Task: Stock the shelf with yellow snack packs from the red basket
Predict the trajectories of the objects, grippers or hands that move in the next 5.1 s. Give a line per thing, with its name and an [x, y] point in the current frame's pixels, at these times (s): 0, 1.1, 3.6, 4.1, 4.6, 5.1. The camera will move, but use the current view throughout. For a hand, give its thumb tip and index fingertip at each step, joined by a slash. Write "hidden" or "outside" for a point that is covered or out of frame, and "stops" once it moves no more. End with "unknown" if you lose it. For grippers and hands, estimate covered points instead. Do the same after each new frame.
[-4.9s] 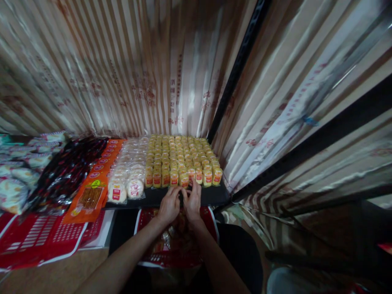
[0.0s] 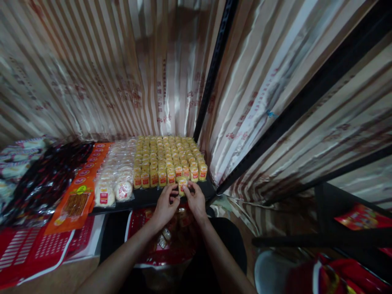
yellow snack pack with red label: [183, 187] [180, 178] stops
yellow snack pack with red label: hidden hidden hidden hidden [171, 223] [168, 232]

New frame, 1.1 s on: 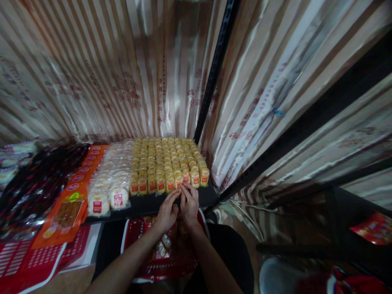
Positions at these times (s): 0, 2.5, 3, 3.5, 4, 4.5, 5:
yellow snack pack with red label: hidden hidden hidden [170, 232] [167, 245] [169, 262] [167, 245]

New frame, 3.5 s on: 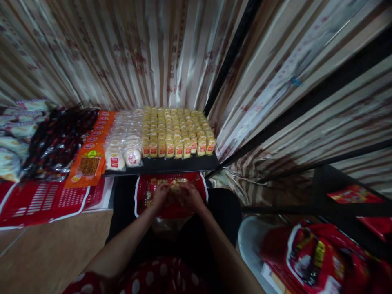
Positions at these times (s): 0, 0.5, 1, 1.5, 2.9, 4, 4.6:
yellow snack pack with red label: [176, 189] [176, 193] [178, 203] [177, 193] [196, 151] stops
left hand: [170, 187]/[171, 185] [170, 194]/[172, 184] [173, 195]/[172, 195] [172, 192]/[172, 196] [197, 165]/[199, 156] stops
right hand: [183, 193]/[179, 187] [183, 200]/[181, 192] [184, 201]/[182, 200] [181, 196]/[182, 189] [199, 154]/[200, 151] [201, 157]/[197, 151] [202, 160]/[201, 147]

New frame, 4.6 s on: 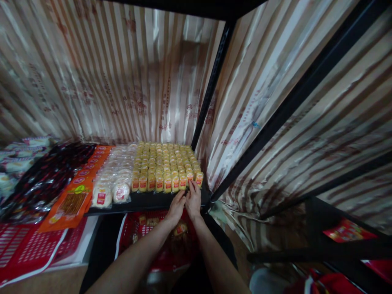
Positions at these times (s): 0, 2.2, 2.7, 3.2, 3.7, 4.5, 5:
yellow snack pack with red label: hidden hidden hidden hidden [171, 222] [183, 211] [186, 207]
left hand: [185, 197]/[186, 191] [141, 240]/[144, 235] [141, 236]/[147, 225] [156, 235]/[161, 226] [166, 230]/[168, 224] [176, 218]/[178, 212] [178, 212]/[181, 204]

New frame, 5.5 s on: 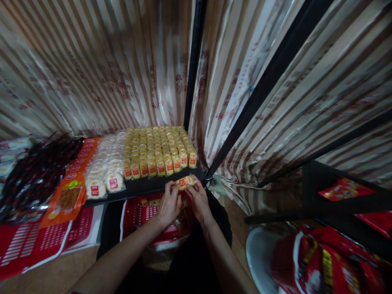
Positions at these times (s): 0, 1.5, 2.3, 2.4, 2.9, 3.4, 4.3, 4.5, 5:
yellow snack pack with red label: [186, 182] [185, 163] [185, 164] [184, 164] [184, 164] [184, 164] [184, 164] hidden hidden
left hand: [178, 196]/[182, 185] [187, 186]/[187, 173] [183, 194]/[189, 182] [180, 202]/[187, 192] [164, 251]/[167, 247] [160, 241]/[166, 241] [98, 154]/[103, 151] [96, 143]/[100, 141] [109, 135]/[109, 136]
right hand: [188, 184]/[192, 175] [191, 171]/[186, 164] [192, 175]/[186, 166] [192, 178]/[186, 169] [173, 222]/[170, 219] [152, 219]/[149, 220] [111, 169]/[114, 170] [110, 148]/[109, 149] [115, 132]/[111, 131]

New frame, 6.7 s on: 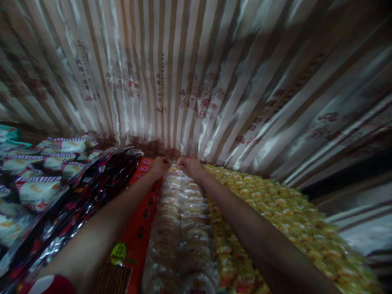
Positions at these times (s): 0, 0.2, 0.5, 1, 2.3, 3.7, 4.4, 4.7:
left hand: [168, 164]/[168, 165] [167, 165]/[164, 166] [168, 169]/[166, 170] [167, 170]/[167, 169] [163, 173]/[162, 173] [164, 189]/[165, 189] [159, 196]/[160, 196] [159, 196]/[160, 196]
right hand: [180, 167]/[178, 167] [180, 166]/[177, 166] [179, 170]/[178, 170] [179, 169]/[178, 170] [176, 183]/[176, 185] [172, 201]/[172, 200] [173, 197]/[173, 195] [171, 212]/[172, 211]

